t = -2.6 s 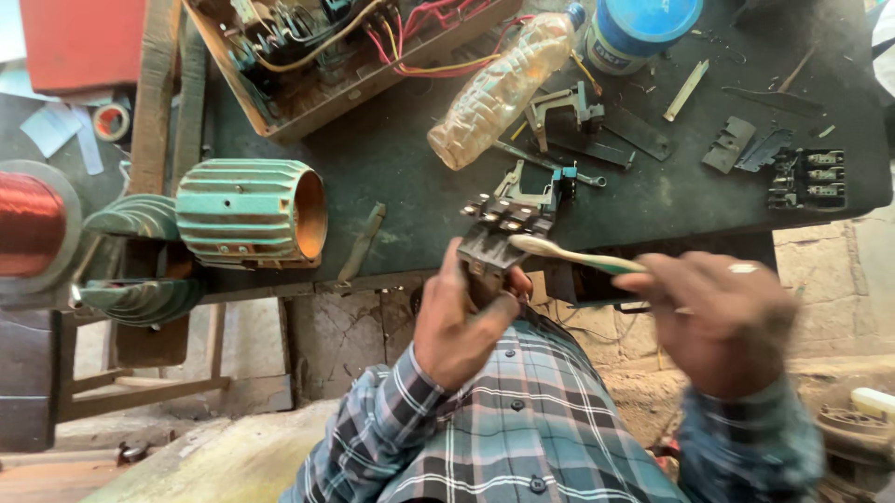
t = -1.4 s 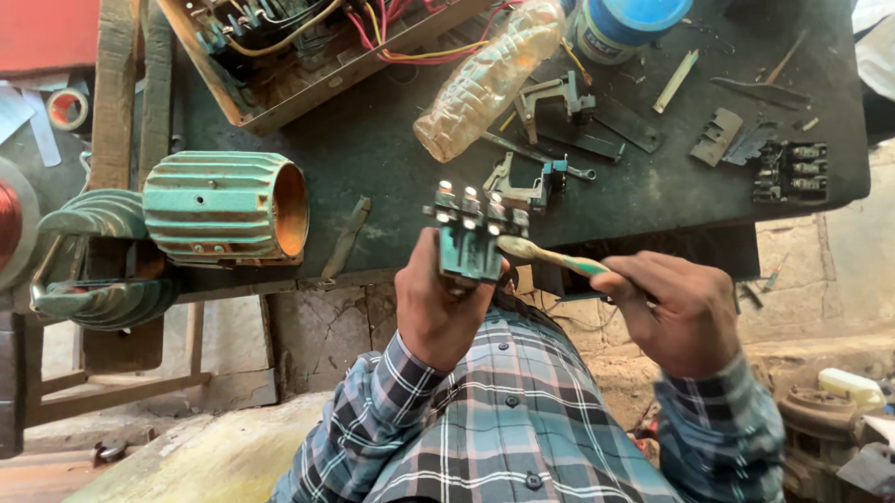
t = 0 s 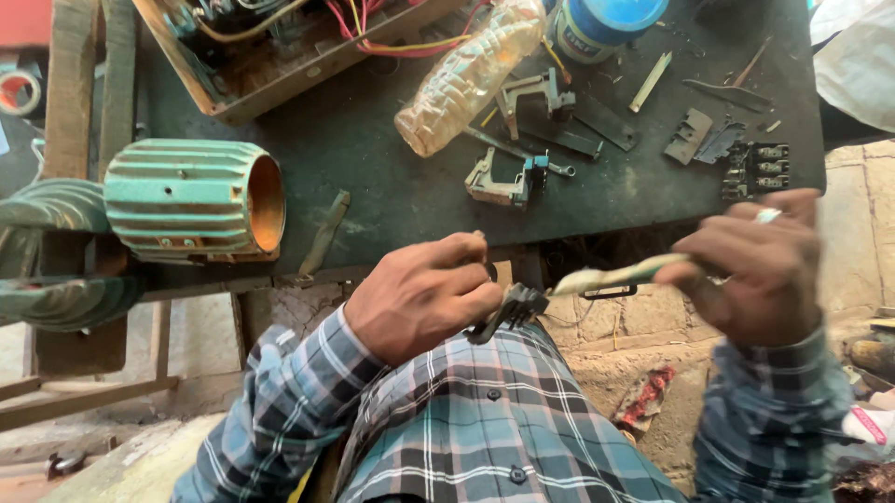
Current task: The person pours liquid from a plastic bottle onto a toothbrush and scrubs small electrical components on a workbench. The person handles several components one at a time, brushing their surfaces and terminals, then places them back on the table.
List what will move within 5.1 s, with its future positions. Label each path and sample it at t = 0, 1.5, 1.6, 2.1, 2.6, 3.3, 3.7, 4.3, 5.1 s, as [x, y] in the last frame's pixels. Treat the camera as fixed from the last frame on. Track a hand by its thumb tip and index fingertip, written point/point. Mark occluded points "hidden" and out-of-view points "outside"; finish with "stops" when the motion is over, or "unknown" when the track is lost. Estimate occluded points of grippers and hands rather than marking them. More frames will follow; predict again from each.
green and white toothbrush: [646, 270] [566, 263] [589, 272] [552, 277] [564, 264] [605, 247] [576, 290] [597, 283] [646, 280]
clear plastic bottle with blue cap: [471, 73] [471, 73] [471, 73] [471, 73] [471, 73] [471, 73] [471, 73] [471, 73] [500, 49]
black contact block with beige metal base: [503, 305] [488, 250] [480, 257] [492, 254] [484, 254] [481, 266] [483, 294] [424, 233] [419, 205]
left hand: [480, 296]/[482, 291] [488, 286]/[464, 266] [487, 289]/[468, 274] [495, 285]/[467, 270] [485, 292]/[464, 268] [497, 317]/[490, 266] [467, 367]/[481, 280] [440, 255]/[412, 225] [477, 111]/[432, 29]
right hand: [648, 271]/[678, 265] [586, 273]/[617, 274] [594, 274]/[627, 277] [563, 289]/[592, 280] [578, 270]/[605, 269] [612, 259]/[633, 256] [579, 303]/[602, 296] [613, 289]/[622, 301] [658, 288]/[648, 298]

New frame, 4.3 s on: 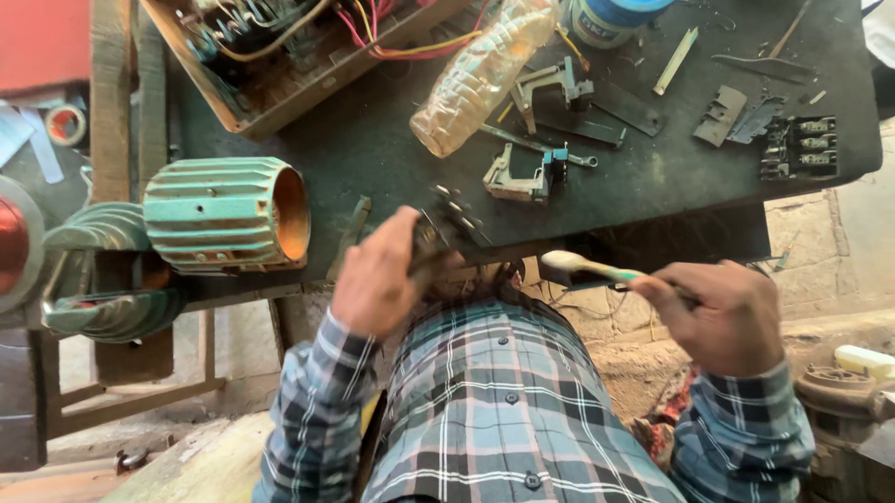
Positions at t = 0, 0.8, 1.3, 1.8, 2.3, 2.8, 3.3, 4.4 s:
green and white toothbrush: [620, 275] [673, 270] [689, 249] [617, 248] [609, 240] [601, 239] [604, 235] [661, 227]
clear plastic bottle with blue cap: [485, 73] [504, 43] [508, 40] [490, 27] [527, 1] outside [455, 72] [366, 92]
black contact block with beige metal base: [438, 235] [426, 207] stops
left hand: [455, 256]/[426, 228] [486, 108]/[435, 30] [462, 103]/[464, 2] [442, 55]/[521, 24] [501, 41]/[547, 26] [508, 35]/[551, 17] [439, 108]/[473, 29] [415, 168]/[379, 148]
right hand: [637, 282]/[647, 293] [686, 278]/[677, 289] [681, 279]/[657, 265] [644, 266]/[588, 233] [638, 252]/[577, 228] [631, 252]/[572, 226] [636, 250]/[574, 219] [686, 243]/[634, 210]

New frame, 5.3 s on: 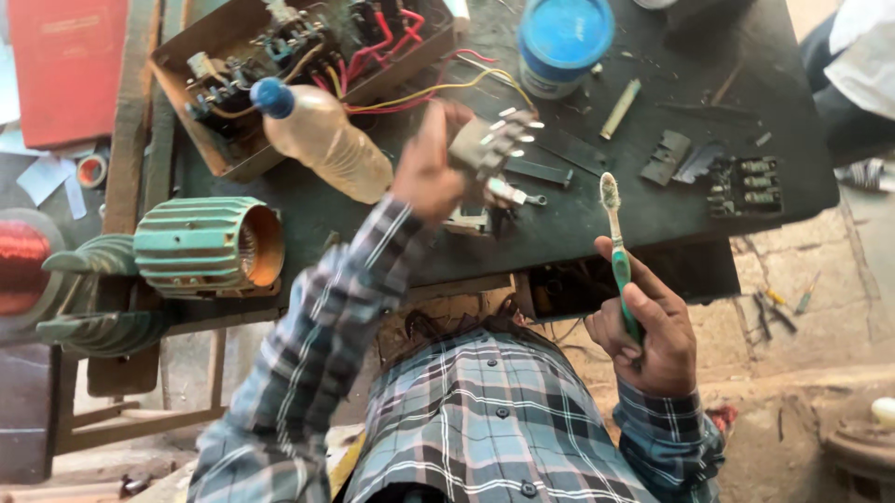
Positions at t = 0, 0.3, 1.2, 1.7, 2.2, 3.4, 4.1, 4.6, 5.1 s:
green and white toothbrush: [620, 263] [549, 269] [536, 268] [506, 246] [505, 278] [483, 267] [505, 289] [519, 273] [555, 263]
black contact block with metal bracket: [489, 144] [424, 243] [420, 232] [425, 238] [404, 239] [403, 232] [415, 239] [399, 237] [374, 245]
left hand: [471, 164]/[465, 122] [446, 260]/[432, 203] [448, 267]/[451, 210] [437, 261]/[418, 215] [438, 265]/[425, 218] [435, 270]/[407, 231] [445, 277]/[424, 237] [418, 285]/[398, 241] [392, 283]/[394, 247]
right hand: [636, 290]/[603, 245] [559, 304]/[542, 250] [536, 308]/[541, 242] [521, 282]/[519, 232] [519, 302]/[510, 261] [489, 298]/[507, 296] [505, 309]/[509, 311] [533, 295]/[554, 281] [549, 260]/[568, 248]

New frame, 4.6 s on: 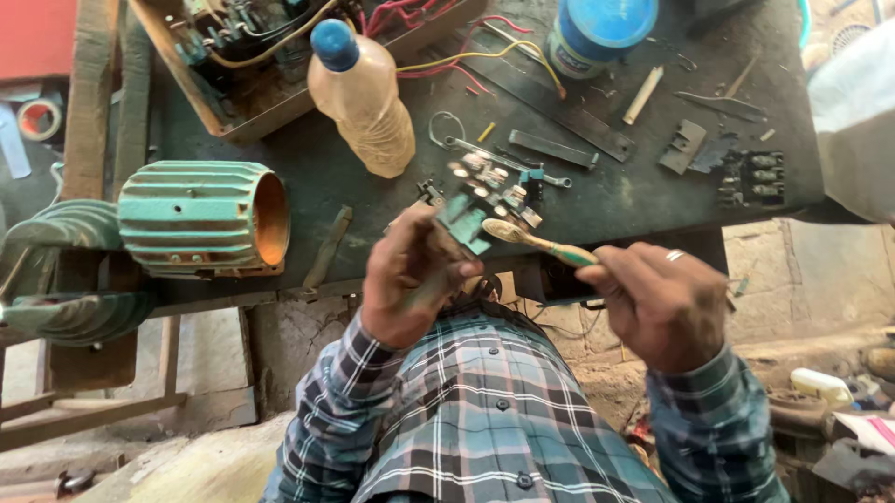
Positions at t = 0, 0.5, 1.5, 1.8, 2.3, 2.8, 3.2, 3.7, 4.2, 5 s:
green and white toothbrush: [571, 254] [618, 245] [547, 243] [560, 244] [564, 273] [560, 224] [522, 235] [580, 253] [551, 265] [581, 286]
black contact block with metal bracket: [478, 212] [457, 219] [470, 215] [436, 198] [453, 240] [441, 238] [458, 247] [429, 229] [456, 246] [442, 299]
left hand: [467, 265]/[450, 217] [448, 262]/[444, 224] [474, 263]/[450, 232] [450, 253]/[423, 224] [422, 239]/[477, 242] [411, 242]/[457, 228] [464, 241]/[453, 222] [446, 236]/[441, 212] [408, 241]/[470, 250] [399, 318]/[458, 288]
right hand: [589, 276]/[606, 263] [616, 241]/[629, 230] [563, 262]/[582, 253] [568, 261]/[589, 254] [564, 273]/[574, 259] [576, 229]/[583, 224] [544, 246]/[571, 241] [590, 259]/[612, 250] [560, 275]/[573, 258] [577, 277]/[590, 263]

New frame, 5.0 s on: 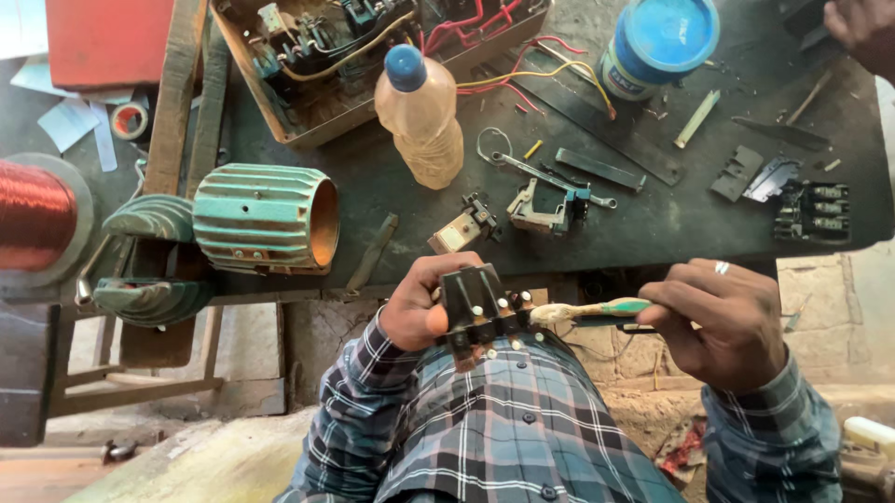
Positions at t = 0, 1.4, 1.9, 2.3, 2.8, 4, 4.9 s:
green and white toothbrush: [622, 306] [631, 301] [626, 292] [632, 322] [628, 297] [588, 288] [575, 321]
black contact block with metal bracket: [481, 307] [520, 333] [527, 340] [519, 340] [524, 343] [509, 253] [502, 266]
left hand: [439, 322]/[496, 297] [524, 389]/[515, 304] [531, 401]/[518, 316] [522, 395]/[515, 311] [524, 398]/[514, 320] [527, 289]/[509, 221] [463, 286]/[491, 235]
right hand: [618, 296]/[633, 283] [636, 303]/[647, 297] [643, 285]/[654, 296] [641, 321]/[651, 306] [639, 300]/[662, 291] [602, 304]/[610, 284] [582, 341]/[591, 321]

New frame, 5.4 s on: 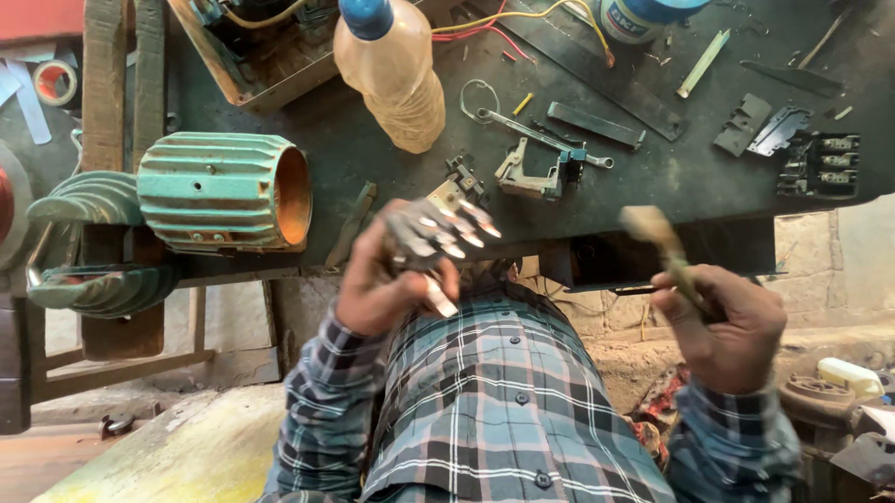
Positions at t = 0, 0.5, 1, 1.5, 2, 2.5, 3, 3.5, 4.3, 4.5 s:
green and white toothbrush: [677, 271] [673, 254] [721, 210] [668, 163] [701, 221] [582, 269] [581, 270] [582, 265] stops
clear plastic bottle with blue cap: [389, 68] [389, 68] [389, 68] [389, 68] [417, 86] [435, 77] [448, 78] [464, 69] [446, 53] [448, 90]
black contact block with metal bracket: [434, 240] [607, 268] [622, 217] [617, 183] [632, 184] stops
left hand: [425, 269]/[436, 217] [567, 226]/[594, 222] [571, 212]/[576, 209] [359, 113]/[278, 85] [426, 85]/[389, 29] [453, 86]/[490, 62] [463, 87]/[503, 71] [469, 81]/[512, 69] [457, 79]/[499, 59] [472, 116]/[462, 38]
right hand: [662, 284]/[662, 273] [676, 286]/[618, 234] [661, 244]/[644, 218] [653, 195]/[640, 165] [703, 263]/[647, 239] [612, 291]/[553, 261] [609, 287]/[551, 263] [612, 283]/[551, 262] [609, 281]/[544, 260] [613, 288]/[552, 258]

